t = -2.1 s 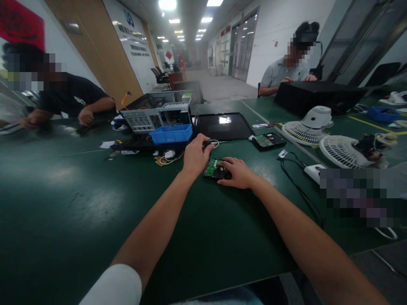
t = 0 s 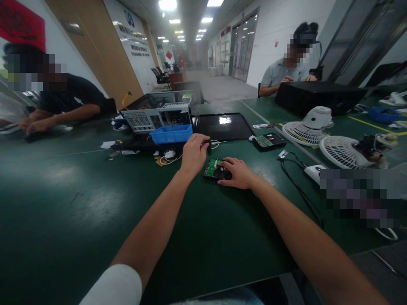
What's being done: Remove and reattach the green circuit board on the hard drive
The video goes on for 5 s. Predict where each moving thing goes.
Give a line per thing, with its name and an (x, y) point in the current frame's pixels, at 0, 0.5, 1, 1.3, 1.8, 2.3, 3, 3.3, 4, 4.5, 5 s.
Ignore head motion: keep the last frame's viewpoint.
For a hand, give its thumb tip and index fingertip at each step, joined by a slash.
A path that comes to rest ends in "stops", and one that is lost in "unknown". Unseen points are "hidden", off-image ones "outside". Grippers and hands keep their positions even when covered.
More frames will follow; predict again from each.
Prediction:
left hand: (206, 143)/(210, 139) (213, 144)/(208, 141) (207, 143)/(210, 139) (208, 143)/(210, 139) (211, 143)/(208, 141) (206, 143)/(213, 139) (214, 146)/(210, 142) (211, 145)/(213, 140) (213, 144)/(212, 140) (210, 144)/(209, 141) (206, 144)/(212, 138)

